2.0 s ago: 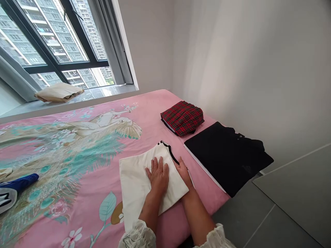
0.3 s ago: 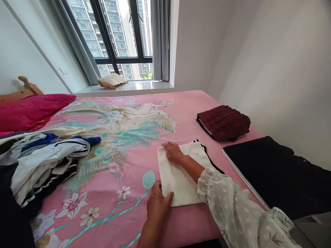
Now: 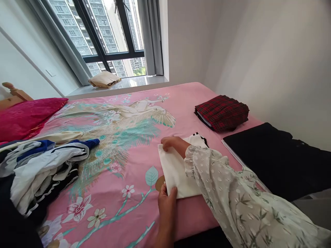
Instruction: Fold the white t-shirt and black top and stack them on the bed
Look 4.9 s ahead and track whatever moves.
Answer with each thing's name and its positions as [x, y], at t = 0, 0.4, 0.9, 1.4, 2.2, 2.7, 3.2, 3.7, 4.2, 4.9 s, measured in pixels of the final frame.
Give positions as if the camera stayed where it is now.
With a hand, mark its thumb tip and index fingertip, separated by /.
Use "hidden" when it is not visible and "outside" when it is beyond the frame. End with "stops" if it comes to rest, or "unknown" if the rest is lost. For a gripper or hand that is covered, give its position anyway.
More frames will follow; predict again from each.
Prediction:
white t-shirt with black trim: [182, 169] [178, 134] [168, 153] [177, 203] [177, 202] [176, 200] [176, 202] stops
left hand: [176, 187]/[174, 183] [162, 138]/[157, 135] [148, 174]/[150, 173] outside [143, 201]/[141, 204] [141, 192]/[139, 199] [142, 197]/[138, 203] [144, 199]/[138, 205] [144, 208]/[139, 212] [145, 218]/[137, 225]

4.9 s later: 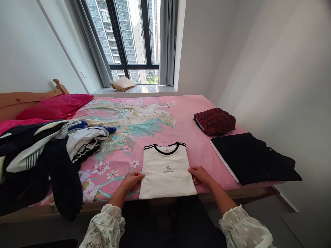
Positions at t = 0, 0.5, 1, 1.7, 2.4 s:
left hand: [146, 173]/[140, 179] [148, 180]/[141, 184] [145, 186]/[141, 192] [145, 188]/[142, 193] [158, 180]/[156, 167]
right hand: [188, 169]/[191, 173] [188, 173]/[192, 177] [191, 180]/[195, 185] [193, 186]/[194, 187] [171, 182]/[169, 169]

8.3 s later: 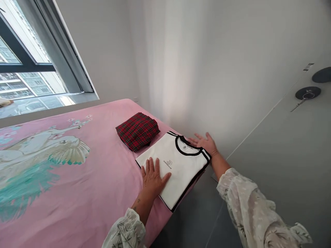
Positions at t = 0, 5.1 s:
right hand: [207, 130]/[199, 131] outside

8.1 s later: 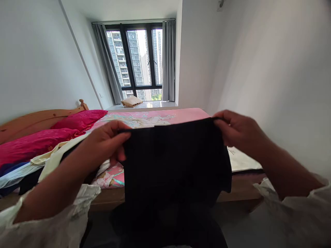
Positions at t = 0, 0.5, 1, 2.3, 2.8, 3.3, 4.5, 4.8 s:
black top with round patch: [175, 176] [174, 164] [173, 158] [170, 167] [170, 165] [170, 164] [172, 172] [172, 172]

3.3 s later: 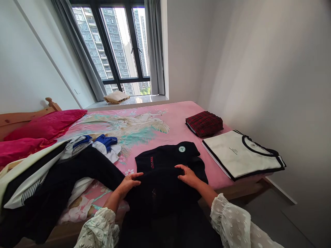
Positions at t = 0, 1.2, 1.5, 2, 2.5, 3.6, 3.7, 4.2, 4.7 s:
black top with round patch: [167, 176] [171, 190] [171, 190] [170, 191] [170, 191] [170, 195] [170, 196] [166, 245] [181, 181]
left hand: [142, 183]/[144, 174] [153, 219]/[143, 193] [161, 228]/[151, 203] [155, 225]/[151, 205] [148, 220]/[145, 204] [141, 222]/[141, 206] [138, 221]/[140, 206] [118, 228]/[119, 218] [149, 173]/[147, 168]
right hand: [180, 177]/[176, 167] [192, 179]/[187, 178] [191, 180]/[188, 180] [194, 194]/[184, 183] [194, 198]/[184, 189] [191, 199]/[187, 194] [192, 198]/[187, 194] [206, 201]/[202, 201] [213, 156]/[209, 156]

